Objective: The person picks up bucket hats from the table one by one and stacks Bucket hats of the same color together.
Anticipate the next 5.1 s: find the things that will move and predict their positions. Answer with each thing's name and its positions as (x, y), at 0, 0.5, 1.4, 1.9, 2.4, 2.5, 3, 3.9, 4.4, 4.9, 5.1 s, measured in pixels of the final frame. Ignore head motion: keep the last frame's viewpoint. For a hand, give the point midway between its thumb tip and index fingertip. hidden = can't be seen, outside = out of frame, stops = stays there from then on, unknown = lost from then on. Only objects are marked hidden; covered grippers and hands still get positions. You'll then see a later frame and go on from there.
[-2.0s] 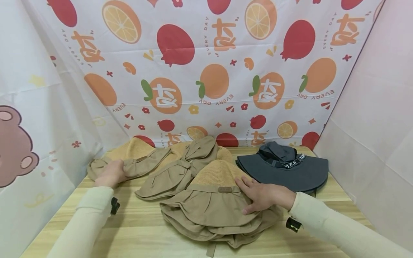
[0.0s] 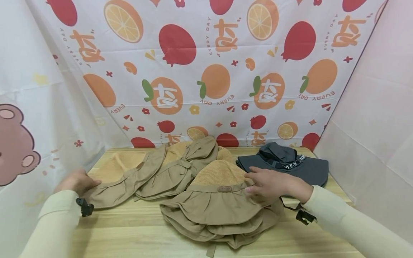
khaki bucket hat with straw crown and leather tag: hidden hidden (116, 164) (118, 160) (138, 157) (144, 159) (178, 167) (207, 172) (216, 180) (220, 185) (223, 187)
right hand: (234, 184) (236, 186) (237, 183) (239, 182) (238, 174) (239, 174) (237, 163) (249, 167) (253, 171) (257, 175) (258, 176)

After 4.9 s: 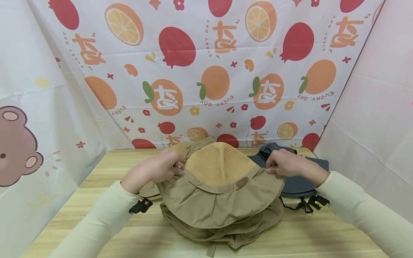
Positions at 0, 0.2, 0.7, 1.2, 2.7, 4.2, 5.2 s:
khaki bucket hat with straw crown and leather tag: (220, 185) (222, 187) (223, 189) (223, 190) stops
left hand: (172, 174) (175, 175) (176, 180) (179, 182) (207, 192) (206, 194) unknown
right hand: (257, 174) (258, 176) (259, 180) (256, 182) (226, 195) (229, 198) (229, 197)

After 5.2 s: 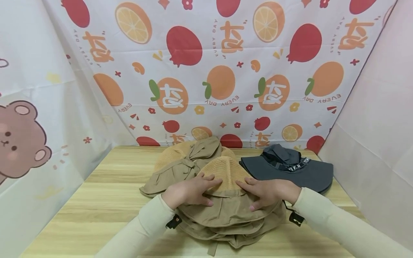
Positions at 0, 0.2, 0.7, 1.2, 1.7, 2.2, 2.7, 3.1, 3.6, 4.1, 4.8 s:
khaki bucket hat with straw crown and bow: (182, 165) (182, 165) (182, 165) (182, 165) (182, 165) (182, 165) (183, 161) (179, 158) (177, 150) (175, 137) (181, 130)

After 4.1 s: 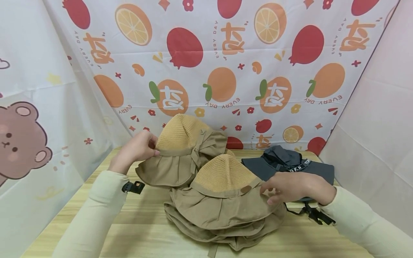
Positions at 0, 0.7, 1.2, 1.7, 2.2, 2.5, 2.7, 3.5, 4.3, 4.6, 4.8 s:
khaki bucket hat with straw crown and bow: (182, 150) (185, 138) (193, 132) (205, 140) (215, 149) (220, 157) (223, 169) (228, 182) stops
left hand: (147, 154) (145, 138) (141, 133) (146, 139) (158, 144) (167, 144) (171, 154) (178, 166) (181, 175) (195, 170) (206, 171)
right hand: (254, 202) (254, 199) (254, 189) (255, 141) (252, 145) (255, 146) (257, 154) (257, 167) (254, 176) (241, 167) (227, 170)

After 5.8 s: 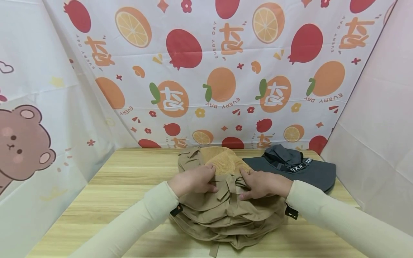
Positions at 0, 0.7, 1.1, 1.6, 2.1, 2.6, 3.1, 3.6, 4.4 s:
left hand: (206, 179) (205, 184) (204, 182) (197, 188) (197, 191) (195, 195) (195, 192) (187, 169) (178, 165)
right hand: (228, 184) (228, 186) (229, 185) (234, 184) (236, 188) (235, 189) (235, 189) (235, 186) (242, 166)

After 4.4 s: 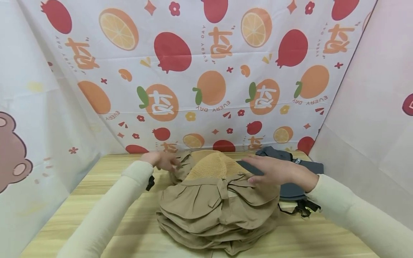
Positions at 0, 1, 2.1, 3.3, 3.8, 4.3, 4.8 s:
khaki bucket hat with straw crown and ties: (190, 161) (178, 166) (182, 161) (170, 138) (170, 135) (175, 131) (178, 121)
left hand: (168, 171) (156, 173) (162, 149) (137, 119) (126, 119) (123, 119) (116, 112)
right hand: (234, 170) (236, 173) (237, 173) (236, 174) (237, 173) (237, 165) (236, 159)

